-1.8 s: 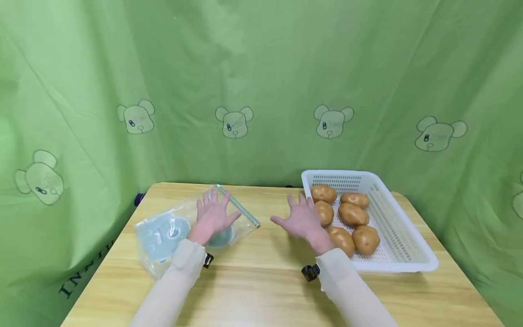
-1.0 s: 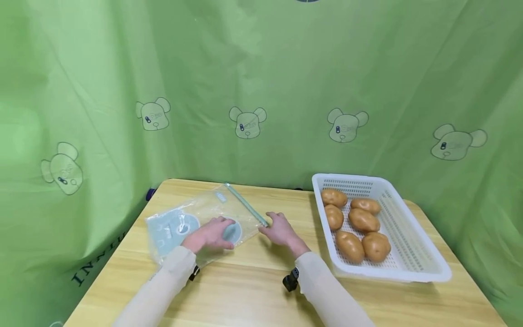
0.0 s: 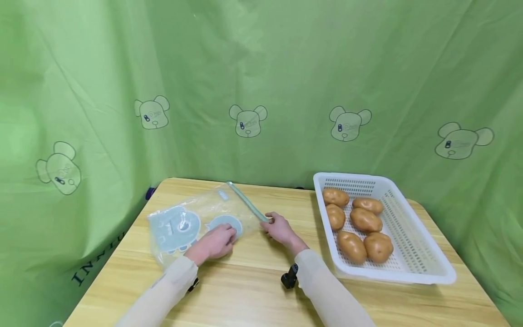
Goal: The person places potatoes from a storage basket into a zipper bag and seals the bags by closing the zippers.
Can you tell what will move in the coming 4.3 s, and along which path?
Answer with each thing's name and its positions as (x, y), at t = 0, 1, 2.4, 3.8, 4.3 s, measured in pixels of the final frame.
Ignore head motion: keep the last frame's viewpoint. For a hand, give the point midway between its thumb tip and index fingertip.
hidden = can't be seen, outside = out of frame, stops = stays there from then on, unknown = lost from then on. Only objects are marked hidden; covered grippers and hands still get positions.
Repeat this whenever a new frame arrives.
clear zipper bag with blue print: (208, 225) (208, 225) (207, 238) (214, 238) (214, 237)
left hand: (245, 242) (253, 237) (264, 212) stops
right hand: (276, 217) (274, 221) (265, 231) (268, 240) (266, 236)

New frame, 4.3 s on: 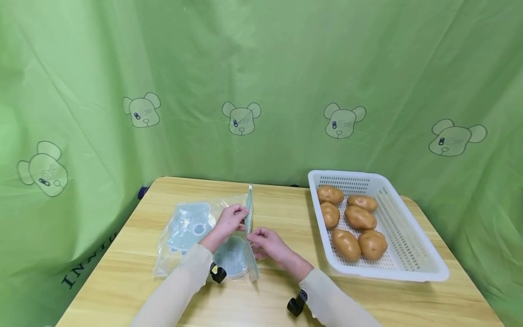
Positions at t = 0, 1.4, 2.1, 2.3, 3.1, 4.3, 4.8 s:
clear zipper bag with blue print: (207, 237) (213, 233) (224, 228) (225, 226) (238, 220) (245, 211) (243, 209)
left hand: (262, 211) (263, 207) (258, 198) (258, 196) (260, 195) (245, 186) (241, 185)
right hand: (261, 236) (270, 234) (280, 225) (281, 221) (294, 206) (306, 197) (307, 198)

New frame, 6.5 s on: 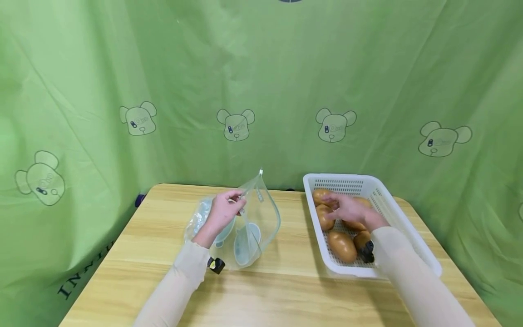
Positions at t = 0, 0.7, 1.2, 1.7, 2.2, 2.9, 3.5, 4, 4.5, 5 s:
brown potato: (324, 217) (324, 217) (324, 217) (324, 216) (326, 216) (330, 206) (309, 207) (286, 213) (276, 219) (271, 221)
left hand: (259, 196) (261, 199) (260, 199) (260, 199) (261, 200) (262, 199) (263, 199) (266, 199) (267, 198) (271, 193)
right hand: (334, 208) (334, 210) (332, 212) (331, 213) (334, 213) (338, 204) (320, 206) (298, 211) (287, 216) (283, 221)

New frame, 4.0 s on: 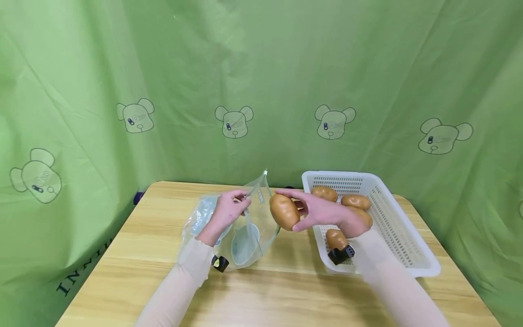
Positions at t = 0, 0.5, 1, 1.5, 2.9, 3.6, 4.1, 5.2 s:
clear zipper bag with blue print: (233, 223) (230, 224) (231, 221) (234, 211) (249, 215) stops
brown potato: (284, 212) (273, 217) (268, 220) (265, 220) (254, 238) stops
left hand: (264, 197) (265, 196) (269, 191) (271, 186) (268, 188) (268, 192) stops
right hand: (296, 209) (285, 214) (281, 219) (278, 218) (339, 195) (362, 208) stops

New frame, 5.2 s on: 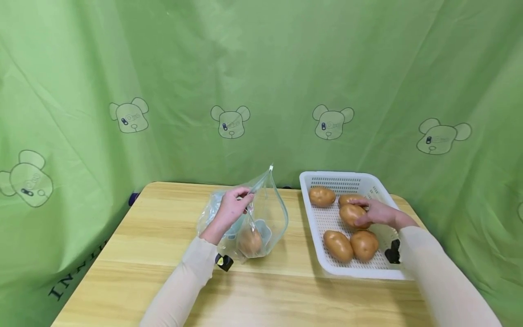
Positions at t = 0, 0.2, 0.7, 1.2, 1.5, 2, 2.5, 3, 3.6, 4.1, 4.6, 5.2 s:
brown potato: (354, 216) (351, 212) (335, 202) (312, 204) (301, 206) (283, 211) (281, 214) (276, 214) (275, 215) (273, 215) (268, 219) hidden
right hand: (362, 211) (358, 208) (343, 198) (324, 200) (313, 202) (295, 206) (291, 210) (286, 212) (286, 212) (284, 211) (286, 212) (292, 208)

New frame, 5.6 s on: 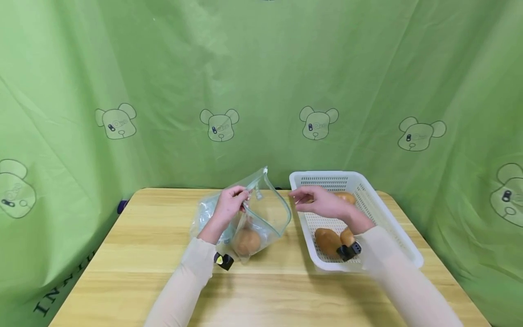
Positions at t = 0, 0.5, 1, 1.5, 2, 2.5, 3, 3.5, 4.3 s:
brown potato: (328, 243) (328, 243) (328, 243) (327, 242) (326, 242) (325, 242) (325, 237) (329, 228) (305, 208)
right hand: (305, 202) (328, 215) (334, 227) (335, 232) (335, 238) (334, 239) (335, 233) (341, 224) (316, 204)

